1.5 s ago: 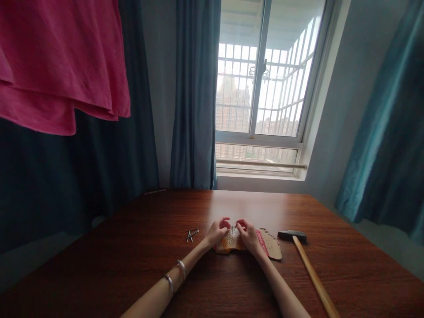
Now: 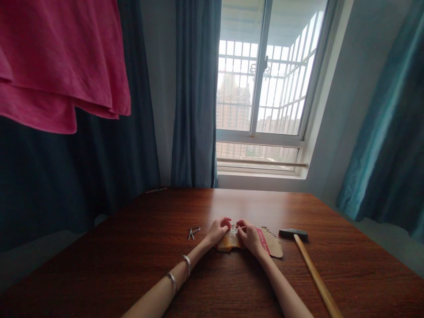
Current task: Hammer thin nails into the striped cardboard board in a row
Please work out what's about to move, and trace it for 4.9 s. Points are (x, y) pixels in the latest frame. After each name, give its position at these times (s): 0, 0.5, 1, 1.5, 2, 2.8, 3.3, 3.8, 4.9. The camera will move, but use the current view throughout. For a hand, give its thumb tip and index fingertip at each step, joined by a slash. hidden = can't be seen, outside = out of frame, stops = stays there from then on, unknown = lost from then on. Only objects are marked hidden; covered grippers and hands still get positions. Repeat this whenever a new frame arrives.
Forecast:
left hand: (227, 227)/(232, 221) (228, 228)/(232, 222) (233, 230)/(237, 223) (234, 228)/(237, 224) stops

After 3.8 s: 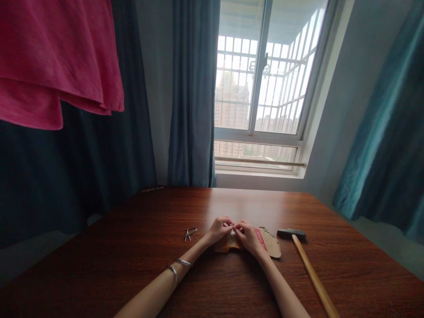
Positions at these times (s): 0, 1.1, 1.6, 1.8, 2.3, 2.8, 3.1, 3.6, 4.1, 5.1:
wooden-handled hammer: (306, 261) (306, 261) (288, 252) (280, 248) (258, 238) (254, 238) (253, 237) (254, 238) (259, 236) (252, 241)

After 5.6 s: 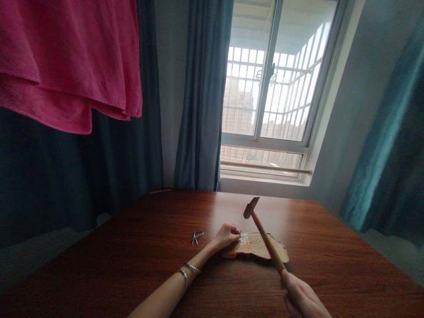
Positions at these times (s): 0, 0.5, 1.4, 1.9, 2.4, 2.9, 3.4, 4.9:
wooden-handled hammer: (266, 239) (261, 247) (260, 250) (264, 241) (259, 250) (262, 241) (259, 250) (265, 246)

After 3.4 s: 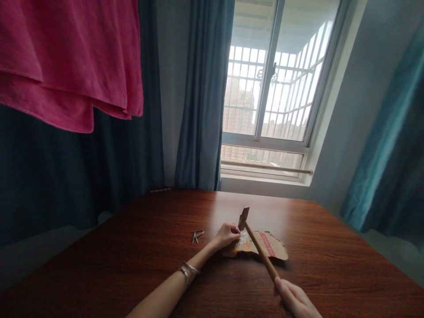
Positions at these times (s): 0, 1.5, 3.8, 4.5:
wooden-handled hammer: (259, 248) (265, 244) (268, 251) (256, 246)
right hand: (280, 279)/(280, 298) (282, 274)/(277, 291) (287, 283)/(282, 301) (275, 272)/(269, 284)

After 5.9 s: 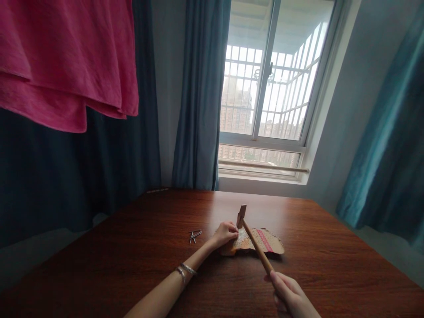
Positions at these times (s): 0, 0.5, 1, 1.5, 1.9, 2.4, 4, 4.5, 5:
wooden-handled hammer: (256, 246) (256, 243) (254, 245) (255, 241) (256, 242) (257, 246) hidden hidden (319, 268)
left hand: (238, 235)/(239, 235) (238, 233)/(238, 237) (238, 233)/(238, 237) (239, 233)/(238, 238) (239, 233)/(238, 238) (238, 234)/(239, 236) (219, 220)/(224, 216) (230, 252)/(229, 228) (228, 255)/(228, 225)

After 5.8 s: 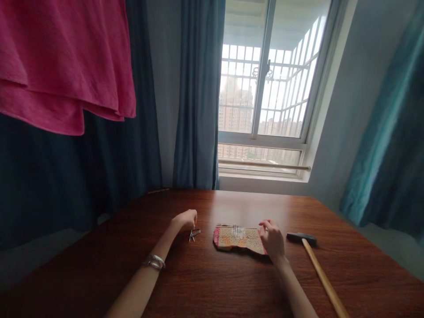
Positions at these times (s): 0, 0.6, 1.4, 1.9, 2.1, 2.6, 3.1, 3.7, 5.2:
thin metal nail: hidden (203, 224) (240, 227) (242, 224) (241, 224) (240, 227) stops
left hand: (191, 230)/(194, 228) (204, 224)/(204, 225) (240, 224)/(240, 227) (241, 221)/(241, 221) (235, 210)/(237, 210) (238, 222)/(238, 223) (236, 225)/(238, 225) (238, 226)/(240, 227) (241, 230)/(240, 229)
right hand: (265, 227)/(259, 226) (265, 227)/(260, 226) (243, 231)/(239, 231) (243, 224)/(242, 225) (243, 221)/(242, 222) (241, 226)/(240, 227) (243, 227)/(240, 228) (243, 230)/(240, 231) (251, 222)/(250, 222)

